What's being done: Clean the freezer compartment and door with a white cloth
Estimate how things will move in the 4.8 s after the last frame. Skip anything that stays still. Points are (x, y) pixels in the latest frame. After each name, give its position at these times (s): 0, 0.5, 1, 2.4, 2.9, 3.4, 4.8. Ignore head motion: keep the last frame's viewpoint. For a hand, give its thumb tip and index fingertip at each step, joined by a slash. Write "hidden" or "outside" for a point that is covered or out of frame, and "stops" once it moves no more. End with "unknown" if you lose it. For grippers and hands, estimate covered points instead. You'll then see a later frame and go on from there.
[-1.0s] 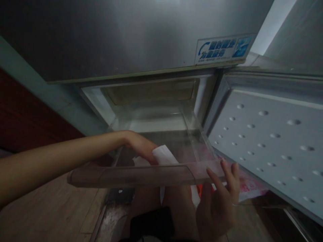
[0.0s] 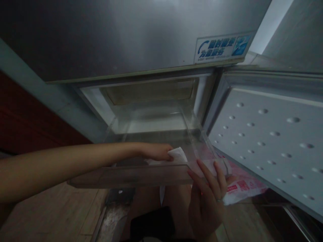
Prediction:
white cloth: (174, 158) (182, 161) hidden (145, 163) (172, 161) (131, 164) (181, 155)

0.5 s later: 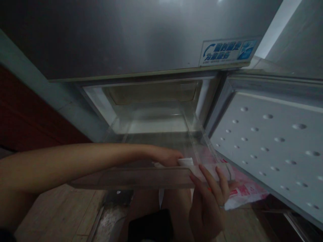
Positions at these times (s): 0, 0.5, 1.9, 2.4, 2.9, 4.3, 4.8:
white cloth: (183, 163) hidden (145, 165) (173, 163) (131, 165) (182, 158) (137, 159)

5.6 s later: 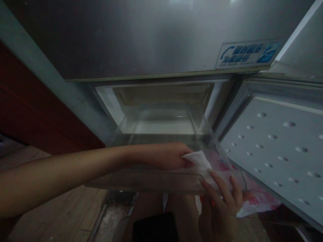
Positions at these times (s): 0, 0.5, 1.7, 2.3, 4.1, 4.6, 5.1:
white cloth: (197, 162) (125, 161) hidden (178, 162) (168, 163) (153, 165) (140, 168)
left hand: (190, 167)/(193, 178) (126, 166)/(136, 176) unknown

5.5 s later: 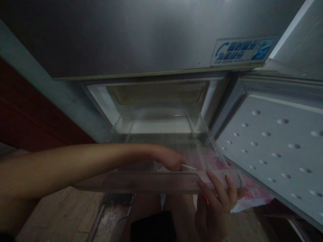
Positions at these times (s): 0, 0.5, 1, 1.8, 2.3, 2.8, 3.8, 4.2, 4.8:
white cloth: (184, 169) (150, 167) (142, 168) (150, 166) (138, 169) (188, 168) (135, 166) (156, 167) (197, 168)
left hand: (179, 174)/(181, 184) (150, 173)/(152, 179) (146, 174)/(144, 181) (150, 174)/(153, 178) (146, 176)/(149, 179) (187, 174)/(187, 182) (137, 173)/(139, 177) unknown

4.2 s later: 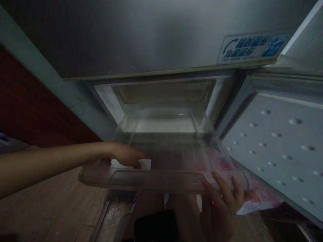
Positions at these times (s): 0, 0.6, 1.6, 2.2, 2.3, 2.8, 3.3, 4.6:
white cloth: (160, 165) (201, 168) (155, 168) (163, 164) (139, 164) (178, 166) (161, 163) hidden

